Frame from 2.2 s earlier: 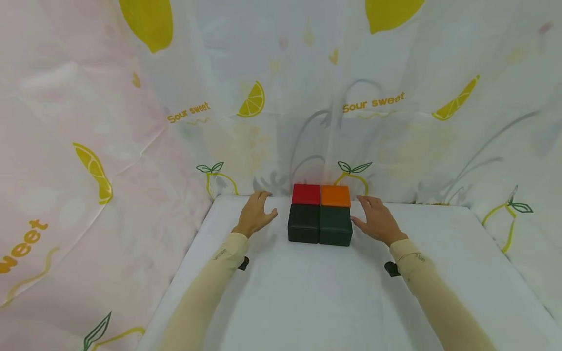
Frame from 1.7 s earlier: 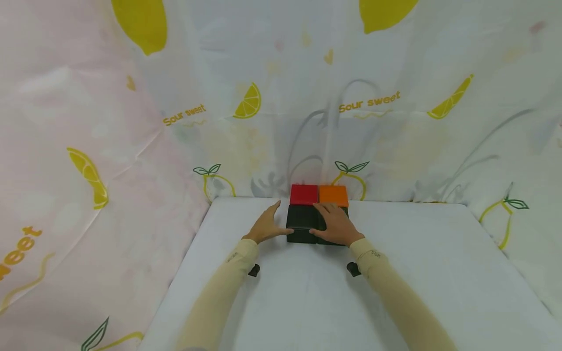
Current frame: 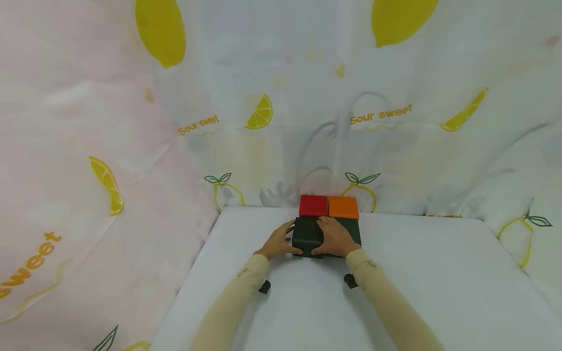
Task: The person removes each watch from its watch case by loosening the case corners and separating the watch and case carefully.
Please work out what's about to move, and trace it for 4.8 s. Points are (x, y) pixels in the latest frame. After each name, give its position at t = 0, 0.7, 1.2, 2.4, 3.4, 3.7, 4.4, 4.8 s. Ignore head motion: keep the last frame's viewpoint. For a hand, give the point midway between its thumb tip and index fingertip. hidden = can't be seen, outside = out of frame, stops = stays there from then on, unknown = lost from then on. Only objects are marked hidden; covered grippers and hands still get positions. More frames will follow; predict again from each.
black watch case: (307, 236) (291, 238) (271, 240) (260, 244) stops
left hand: (296, 236) (279, 238) (260, 240) (250, 246) stops
right hand: (309, 237) (292, 241) (272, 243) (262, 245) (262, 243) (262, 241) (262, 235) (262, 232)

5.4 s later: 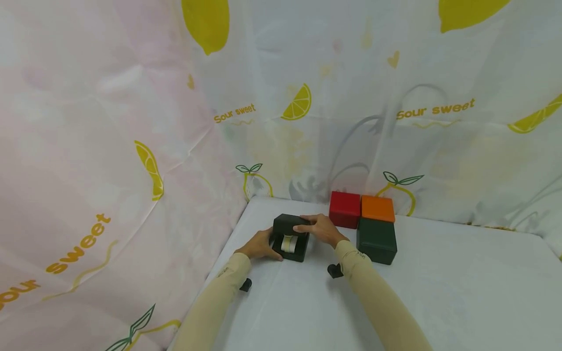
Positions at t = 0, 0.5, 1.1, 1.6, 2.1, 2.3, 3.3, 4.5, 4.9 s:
right hand: (292, 222) (293, 218) (295, 213) (297, 209) (300, 207) (300, 207) (301, 229) stops

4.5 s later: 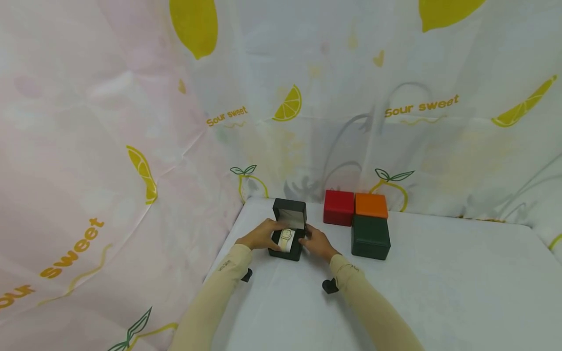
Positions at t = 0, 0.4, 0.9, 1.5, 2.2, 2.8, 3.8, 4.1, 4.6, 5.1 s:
right hand: (296, 231) (297, 232) (297, 231) (297, 232) (297, 232) (298, 234) (287, 238) (284, 237) (285, 240) (286, 242)

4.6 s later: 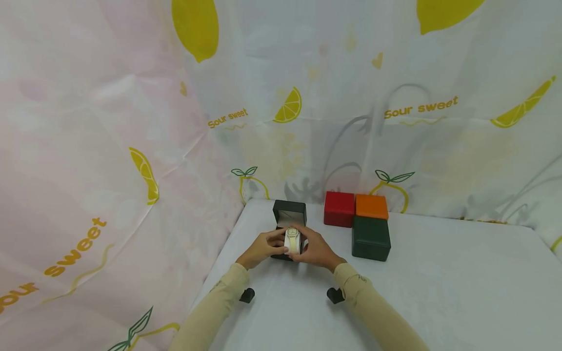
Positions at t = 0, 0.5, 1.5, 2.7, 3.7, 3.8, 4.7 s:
cream-strapped wristwatch: (292, 240) (295, 242) (295, 243) (305, 241) (307, 243) (307, 244) (307, 251)
right hand: (286, 241) (286, 243) (287, 235) (301, 229) (304, 233) (304, 233) (305, 238)

